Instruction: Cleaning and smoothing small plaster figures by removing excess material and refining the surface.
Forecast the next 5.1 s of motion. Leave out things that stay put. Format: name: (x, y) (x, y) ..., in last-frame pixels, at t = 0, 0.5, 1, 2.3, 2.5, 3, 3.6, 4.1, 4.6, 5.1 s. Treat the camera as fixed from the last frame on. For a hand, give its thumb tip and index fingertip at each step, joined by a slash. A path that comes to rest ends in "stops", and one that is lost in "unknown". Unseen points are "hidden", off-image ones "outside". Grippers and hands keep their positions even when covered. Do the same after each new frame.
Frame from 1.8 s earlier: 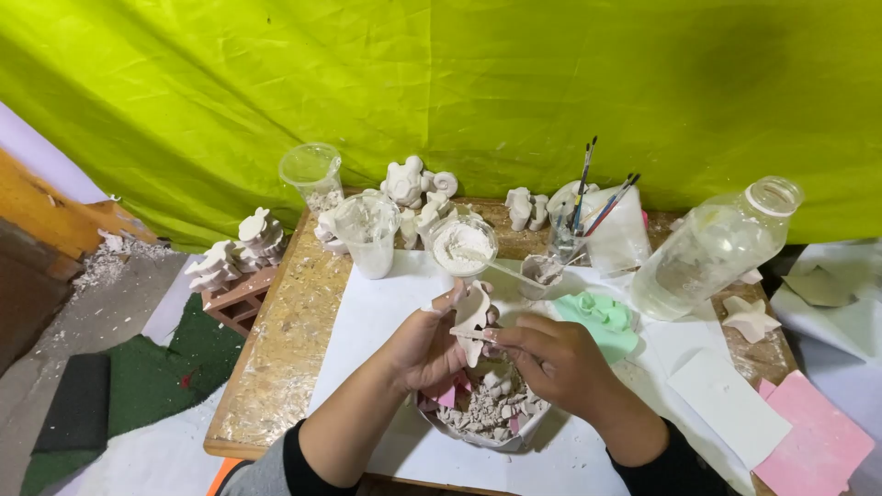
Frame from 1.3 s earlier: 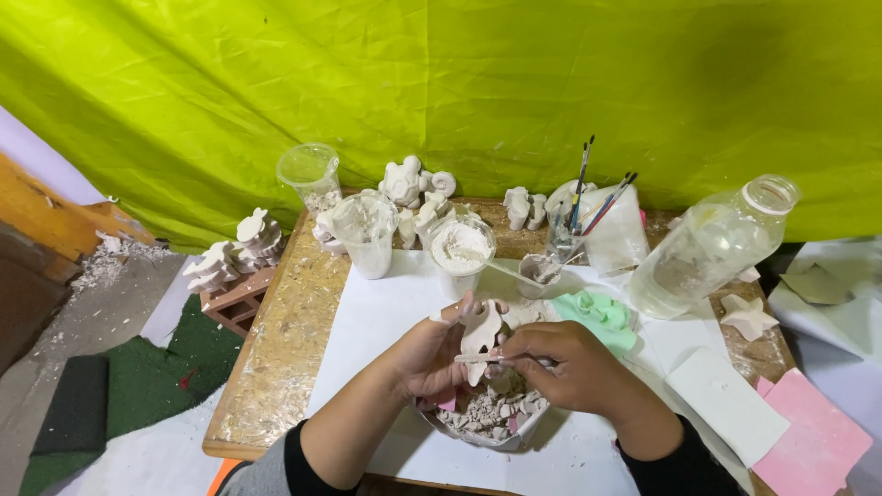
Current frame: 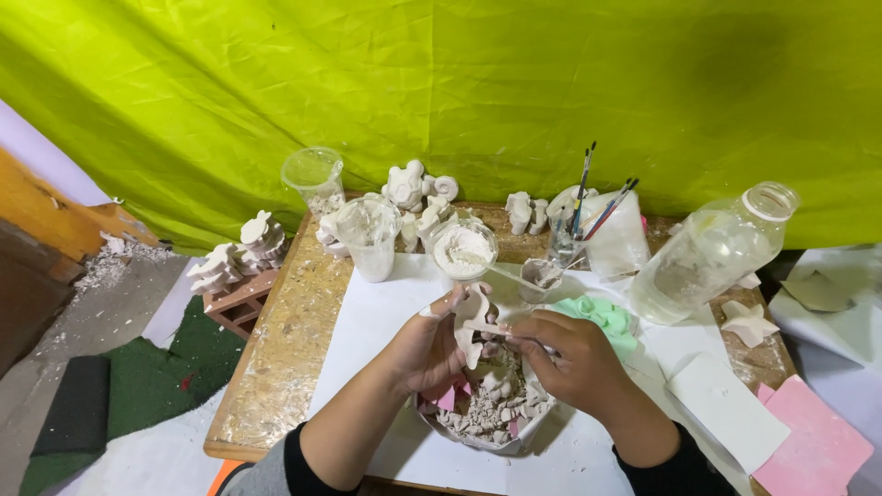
white plaster dolphin figure: (470, 320) (472, 324) (476, 331) (480, 332) (484, 334) (488, 336) (488, 341) (489, 340) (479, 329) (478, 330)
wooden craft stick: (498, 329) (500, 330) (504, 315) (491, 336) (491, 350) (488, 344) (490, 342) (483, 363) (481, 354) (484, 375)
left hand: (462, 287)/(492, 287) (464, 287)/(496, 296) (460, 284)/(496, 299) (453, 279)/(506, 297) (455, 281)/(509, 305) (455, 283)/(507, 305) (454, 284)/(504, 311) (455, 283)/(509, 317) (445, 275)/(506, 308) (449, 276)/(506, 298)
right hand: (520, 343)/(512, 338) (521, 343)/(513, 340) (528, 332)/(520, 323) (532, 348)/(508, 347) (532, 361)/(504, 355) (524, 354)/(500, 352) (521, 353)/(501, 346) (517, 371)/(498, 372) (520, 361)/(496, 360) (505, 378)/(497, 380)

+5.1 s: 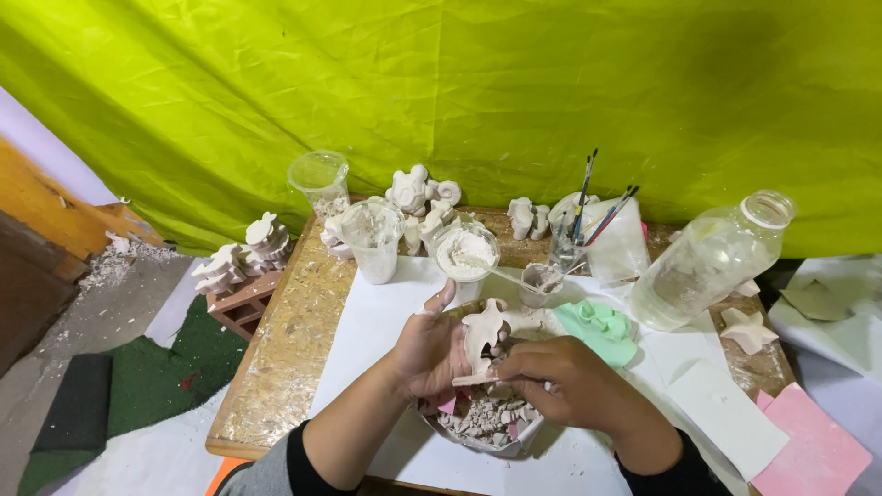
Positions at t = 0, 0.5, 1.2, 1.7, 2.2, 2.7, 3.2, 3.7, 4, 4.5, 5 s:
wooden craft stick: (487, 378) (496, 335) (512, 311) (499, 332) (503, 322) (490, 334) (499, 321) (489, 335) (488, 337) (507, 317) (504, 322)
left hand: (453, 279)/(509, 302) (454, 282)/(504, 304) (458, 288)/(509, 307) (460, 287)/(517, 303) (451, 283)/(519, 311) (449, 279)/(519, 304) (447, 282)/(518, 309) (445, 279)/(518, 307) (436, 275)/(503, 302) stops
right hand: (508, 381)/(499, 383) (519, 345)/(514, 347) (534, 330)/(527, 321) (519, 346)/(514, 342) (520, 338)/(514, 332) (508, 349)/(501, 344) (516, 338)/(511, 334) (511, 352)/(501, 342) (511, 351)/(505, 348) (528, 332)/(522, 327) (520, 338)/(514, 331)

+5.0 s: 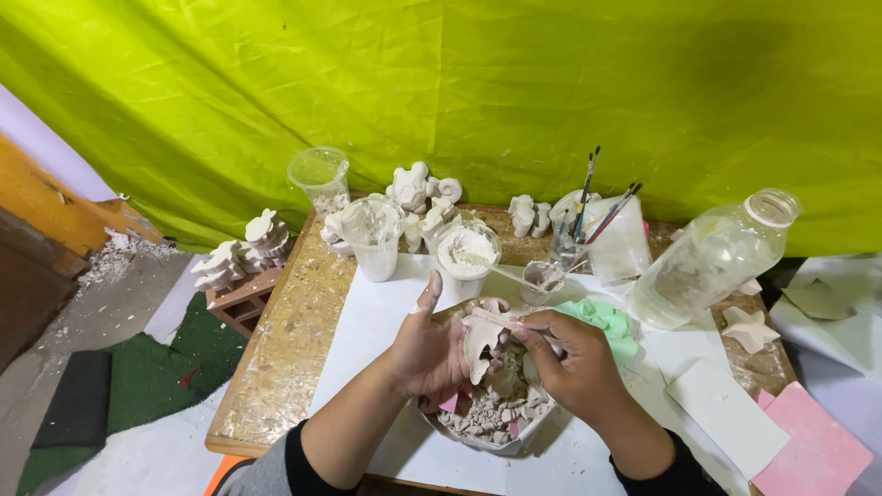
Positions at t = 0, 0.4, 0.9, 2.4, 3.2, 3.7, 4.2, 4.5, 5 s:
white plaster dolphin figure: (480, 338) (478, 335) (478, 333) (471, 318) (475, 323) (471, 322) (464, 310) (465, 312) (474, 325)
wooden craft stick: (504, 321) (500, 328) (490, 332) (493, 347) (485, 383) stops
left hand: (436, 274)/(510, 304) (434, 272)/(505, 303) (434, 272)/(509, 300) (419, 265)/(495, 284) (459, 304)/(495, 297) (452, 315)/(491, 300) (427, 290)/(481, 290) (438, 303)/(483, 294) (445, 307)/(494, 300)
right hand: (521, 337)/(514, 330) (513, 341)/(507, 336) (511, 348)/(503, 344) (510, 357)/(509, 354) (492, 369)/(487, 311) (491, 370)/(484, 312) (495, 377)/(482, 355) (501, 357)/(484, 330) (501, 352)/(495, 310)

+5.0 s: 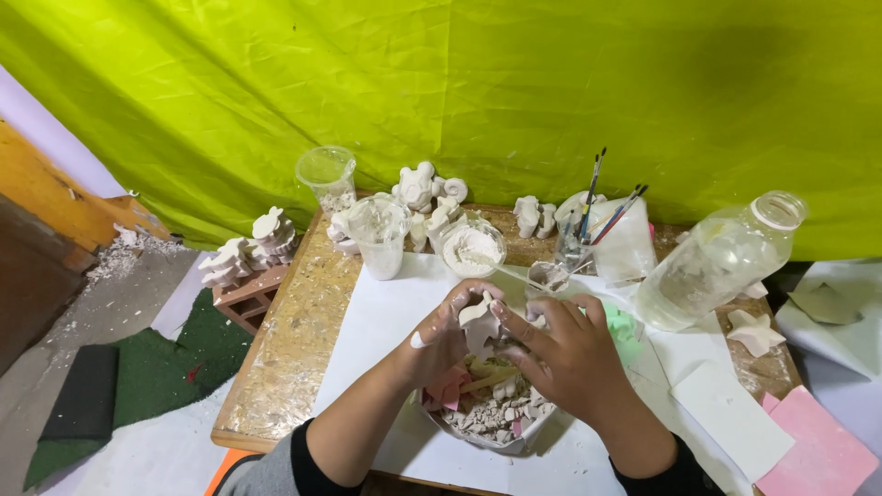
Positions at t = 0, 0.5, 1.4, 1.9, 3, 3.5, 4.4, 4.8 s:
white plaster dolphin figure: (478, 322) (468, 306) (460, 296) (465, 300) (494, 303) (492, 316) (490, 310) (498, 332)
left hand: (450, 304)/(498, 297) (468, 309)/(476, 273) (446, 300)/(461, 267) (423, 282)/(478, 271) (479, 312)/(487, 281) (459, 310)/(483, 291) (473, 311)/(486, 281) (481, 320)/(509, 295)
right hand: (504, 350)/(499, 308) (494, 359)/(478, 328) (491, 367)/(487, 356) (483, 374)/(510, 359) (513, 345)/(515, 296) (510, 354)/(511, 306) (501, 363)/(519, 306) (521, 346)/(521, 318)

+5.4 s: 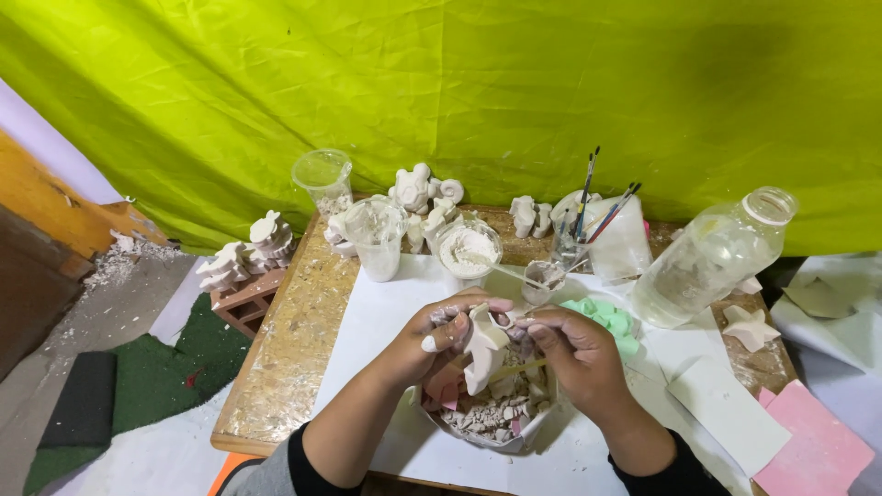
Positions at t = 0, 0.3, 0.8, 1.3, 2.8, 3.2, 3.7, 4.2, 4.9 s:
white plaster dolphin figure: (484, 344) (487, 350) (484, 346) (486, 341) (503, 316) (500, 318) (470, 310) (475, 327) (421, 265)
left hand: (468, 320)/(509, 307) (473, 319)/(515, 306) (474, 320)/(509, 310) (474, 316)/(506, 303) (490, 333)/(486, 296) (491, 345)/(492, 281) (474, 336)/(470, 280) (477, 356)/(475, 293) (407, 271)/(414, 252)
right hand: (537, 334)/(522, 324) (519, 360)/(498, 324) (551, 350)/(532, 331) (537, 357)/(536, 322) (508, 348)/(522, 305) (509, 354)/(524, 307) (519, 349)/(524, 336) (533, 341)/(523, 325) (529, 335)/(536, 302)

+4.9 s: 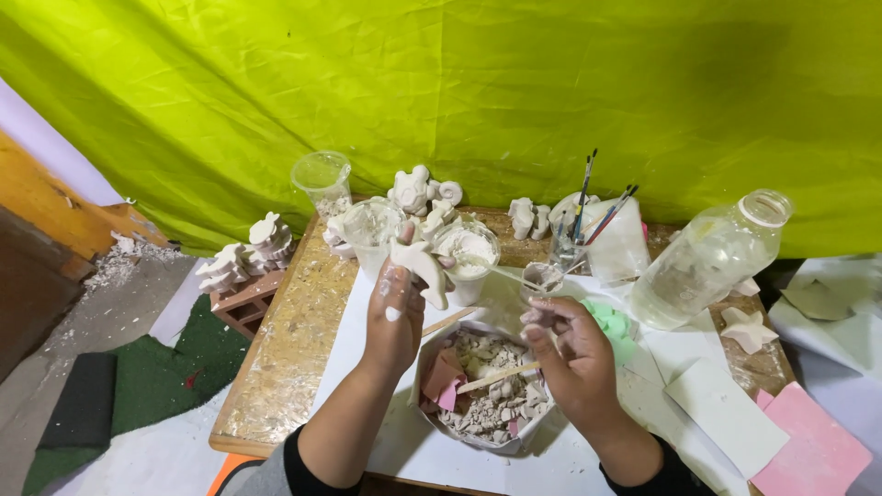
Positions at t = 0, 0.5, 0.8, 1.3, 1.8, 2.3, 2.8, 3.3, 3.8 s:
white plaster dolphin figure: (420, 267) (506, 333) (535, 322) (546, 318) (552, 282) (475, 200) (480, 205) (478, 206) (471, 206)
plastic cup of white plaster with a spoon: (467, 258) (467, 258) (465, 258) (452, 261) (340, 282) (320, 291) (292, 284) (284, 282) (284, 277)
left hand: (406, 273)/(413, 254) (492, 355)/(486, 295) (466, 292)/(458, 262) (437, 286)/(436, 278) (332, 308)/(329, 302) (321, 312)/(310, 305) (299, 305)/(287, 301) (291, 303)/(276, 299) (294, 301)/(281, 295)
right hand: (528, 336)/(535, 304) (489, 371)/(512, 304) (508, 354)/(540, 290) (517, 350)/(554, 286) (526, 315)/(550, 254) (475, 232)/(478, 187) (496, 228)/(488, 195) (493, 214)/(484, 195) (491, 208)/(481, 195)

